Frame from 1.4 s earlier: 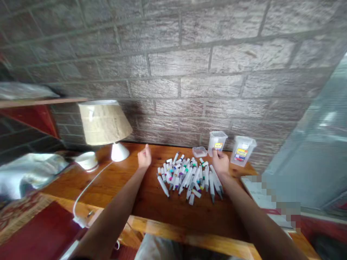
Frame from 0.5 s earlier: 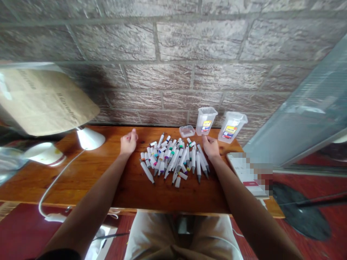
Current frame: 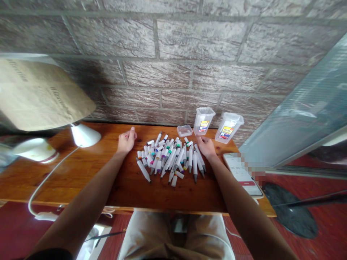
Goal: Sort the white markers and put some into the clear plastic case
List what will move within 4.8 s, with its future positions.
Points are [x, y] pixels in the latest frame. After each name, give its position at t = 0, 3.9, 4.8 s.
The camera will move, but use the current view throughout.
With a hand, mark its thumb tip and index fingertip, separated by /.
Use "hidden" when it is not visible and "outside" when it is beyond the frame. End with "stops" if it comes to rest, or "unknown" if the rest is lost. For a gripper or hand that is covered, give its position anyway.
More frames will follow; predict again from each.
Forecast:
left hand: [134, 129]/[135, 139] outside [214, 119]/[210, 134]

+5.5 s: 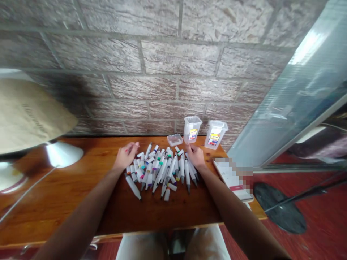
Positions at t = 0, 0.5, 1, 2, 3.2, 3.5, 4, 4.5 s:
left hand: [134, 144]/[135, 149] [141, 155]/[141, 154] [142, 154]/[141, 153] [141, 152]/[142, 153] [136, 153]/[136, 155] [137, 153]/[136, 155] [138, 154]/[138, 155] [142, 151]/[143, 151]
right hand: [185, 143]/[188, 154] [185, 143]/[189, 154] [185, 143]/[189, 154] [184, 143]/[190, 153] [185, 143]/[190, 154] [186, 142]/[191, 153] [184, 145]/[185, 148] [177, 148]/[179, 151]

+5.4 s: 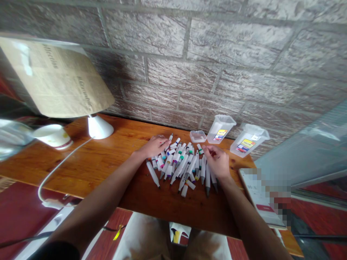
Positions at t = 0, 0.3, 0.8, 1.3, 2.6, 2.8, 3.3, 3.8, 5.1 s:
white marker: [169, 141] [171, 142] [167, 141] [166, 141] [164, 140] [164, 141] [164, 141] [163, 141] [130, 136]
left hand: [171, 142]/[168, 148] [171, 145]/[170, 149] [170, 143]/[170, 146] [169, 145]/[169, 146] [169, 145]/[168, 146] [169, 145]/[168, 146] [169, 145]/[168, 146] [170, 145]/[167, 146] [127, 138]/[126, 138]
right hand: [204, 147]/[203, 151] [203, 147]/[203, 152] [205, 146]/[204, 150] [233, 144]/[265, 143] [217, 125]/[224, 120] [217, 125]/[223, 123] [203, 133]/[201, 134] [197, 140]/[196, 138] [200, 144]/[197, 147]

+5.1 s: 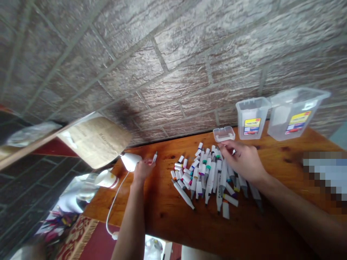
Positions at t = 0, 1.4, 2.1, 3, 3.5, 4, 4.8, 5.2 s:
white marker: [154, 159] [148, 160] [140, 165] stops
white marker: [183, 195] [183, 195] [183, 195] [183, 196] [156, 178] [149, 159] [145, 161] [145, 161]
left hand: [153, 161]/[153, 161] [148, 160]/[147, 161] [169, 155]/[167, 165] [184, 197]/[175, 210] [155, 180]/[154, 181] [150, 159]/[147, 165] [146, 161]/[143, 161] [144, 162]/[142, 161]
right hand: [222, 145]/[220, 149] [221, 148]/[219, 151] [207, 164]/[215, 174] [211, 162]/[223, 171] [212, 161]/[223, 171] [213, 154]/[222, 164] stops

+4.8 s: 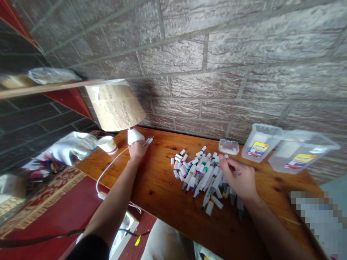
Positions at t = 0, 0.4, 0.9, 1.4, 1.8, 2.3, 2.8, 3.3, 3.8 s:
white marker: hidden hidden hidden [188, 179] [188, 179] [188, 179] [186, 180] [188, 175] [197, 167]
left hand: [149, 143]/[146, 142] [147, 143]/[145, 142] [146, 143]/[145, 141] [171, 145]/[170, 144] [193, 160]/[189, 164] [192, 171]/[188, 172] [192, 172]/[188, 172] [196, 171]/[192, 170] [198, 169]/[193, 168]
right hand: [220, 158]/[221, 170] [220, 158]/[221, 169] [220, 158]/[221, 170] [220, 157]/[224, 172] [222, 157]/[228, 174] [222, 156]/[225, 171] [222, 156]/[225, 171] [222, 156]/[224, 170] [206, 168]/[203, 162]

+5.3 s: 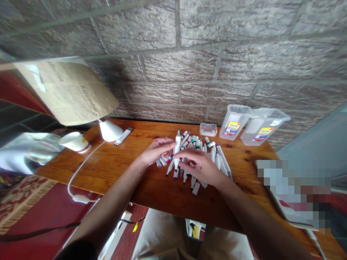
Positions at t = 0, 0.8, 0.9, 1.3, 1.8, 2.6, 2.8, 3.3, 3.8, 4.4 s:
white marker: [177, 150] [138, 138] [137, 139] [136, 138] [131, 142] [127, 138] stops
left hand: [176, 146]/[176, 150] [140, 140]/[138, 138] [140, 140]/[136, 137] [132, 138]/[138, 135] [144, 140]/[143, 138] [147, 137]/[137, 134] [147, 137]/[137, 134] [170, 146]/[165, 151] [177, 160]/[173, 161] [175, 155]/[171, 158]
right hand: [179, 164]/[172, 161] [188, 151]/[184, 143] [187, 151]/[184, 144] [188, 151]/[185, 144] [187, 151]/[184, 147] [188, 150]/[185, 147] [189, 150]/[185, 147] [188, 151]/[184, 151] [190, 148]/[187, 148] [191, 148]/[187, 148]

